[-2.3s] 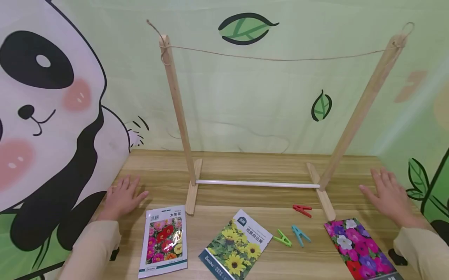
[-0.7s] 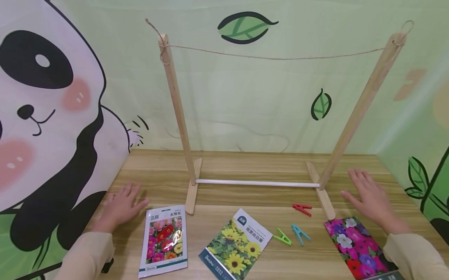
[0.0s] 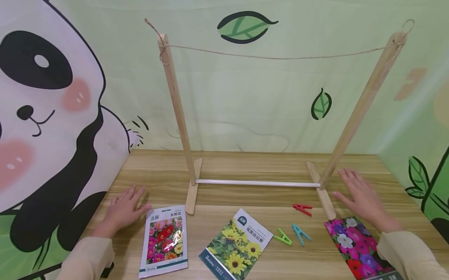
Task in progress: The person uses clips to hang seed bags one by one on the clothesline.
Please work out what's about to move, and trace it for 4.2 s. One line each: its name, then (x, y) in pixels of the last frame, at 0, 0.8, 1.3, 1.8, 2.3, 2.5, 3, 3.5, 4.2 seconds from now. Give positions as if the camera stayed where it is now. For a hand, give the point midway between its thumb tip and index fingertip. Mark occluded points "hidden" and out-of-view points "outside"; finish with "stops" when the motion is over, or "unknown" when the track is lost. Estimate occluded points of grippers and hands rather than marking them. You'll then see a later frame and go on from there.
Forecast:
right hand: (323, 177) (312, 182) (304, 186) (298, 188) (292, 191) (290, 193) (287, 195) (283, 197) (279, 202)

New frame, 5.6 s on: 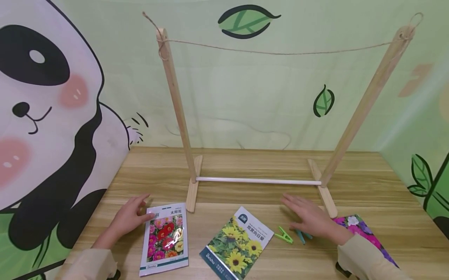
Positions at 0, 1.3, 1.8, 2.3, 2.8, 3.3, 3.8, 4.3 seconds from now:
green clothespin: (285, 236) (285, 236) (285, 236) (288, 242) (289, 246) (289, 246) stops
right hand: (276, 206) (274, 220) (274, 223) (278, 227) (278, 228) (274, 229) (274, 231) (277, 233)

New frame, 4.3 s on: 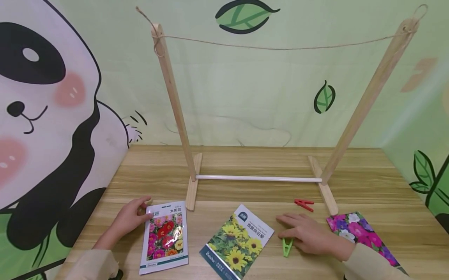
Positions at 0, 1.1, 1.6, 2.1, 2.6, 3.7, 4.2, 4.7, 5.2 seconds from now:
green clothespin: (287, 247) (283, 239) (281, 233) (282, 228) (281, 227) (278, 220) (276, 215) (275, 211) (273, 206)
right hand: (277, 231) (275, 228) (274, 223) (274, 219) (273, 218) (272, 211) (271, 207) (270, 202) (268, 199)

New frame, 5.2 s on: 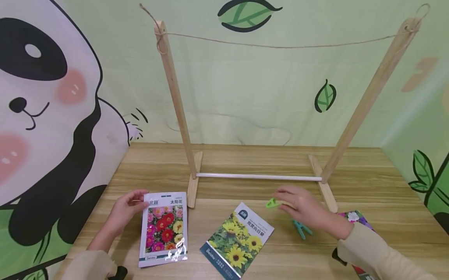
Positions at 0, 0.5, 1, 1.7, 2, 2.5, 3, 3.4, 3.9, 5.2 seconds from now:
white seed packet with red and pink flowers: (164, 229) (166, 227) (165, 225) (168, 220) (172, 215) (178, 210) (183, 205) (186, 201) (190, 196) (197, 179)
green clothespin: (273, 204) (271, 197) (271, 190) (271, 183) (271, 182) (269, 178) (267, 176) (266, 172) (263, 168) (260, 152)
left hand: (152, 192) (153, 191) (152, 188) (154, 184) (156, 180) (160, 176) (165, 172) (168, 168) (171, 163) (177, 150)
right hand: (269, 197) (268, 191) (265, 184) (266, 179) (266, 177) (267, 175) (265, 172) (263, 169) (261, 164) (258, 150)

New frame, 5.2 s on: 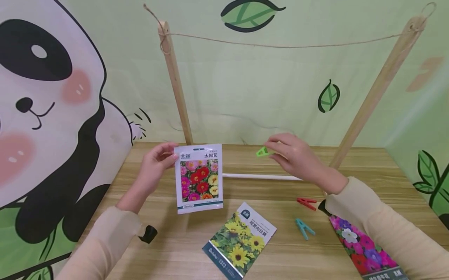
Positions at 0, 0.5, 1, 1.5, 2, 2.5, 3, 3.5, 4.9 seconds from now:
white seed packet with red and pink flowers: (199, 179) (202, 173) (202, 169) (203, 165) (204, 160) (203, 155) (203, 149) (205, 143) (206, 125)
green clothespin: (263, 152) (263, 146) (261, 141) (261, 134) (260, 128) (257, 121) (256, 113) (256, 104) (254, 81)
left hand: (179, 149) (181, 144) (181, 140) (182, 136) (181, 131) (181, 126) (180, 120) (181, 114) (182, 97)
right hand: (261, 150) (261, 144) (259, 139) (260, 133) (259, 128) (256, 121) (256, 111) (256, 104) (253, 80)

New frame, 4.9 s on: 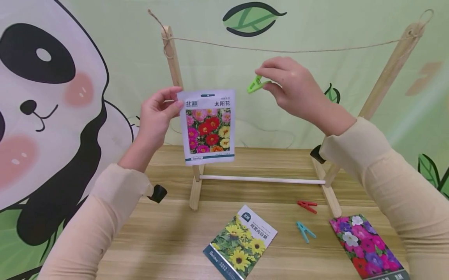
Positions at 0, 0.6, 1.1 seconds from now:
white seed packet with red and pink flowers: (208, 128) (212, 119) (215, 114)
green clothespin: (255, 85) (255, 74) (255, 66)
left hand: (184, 99) (186, 90) (191, 85)
right hand: (255, 84) (254, 72) (254, 65)

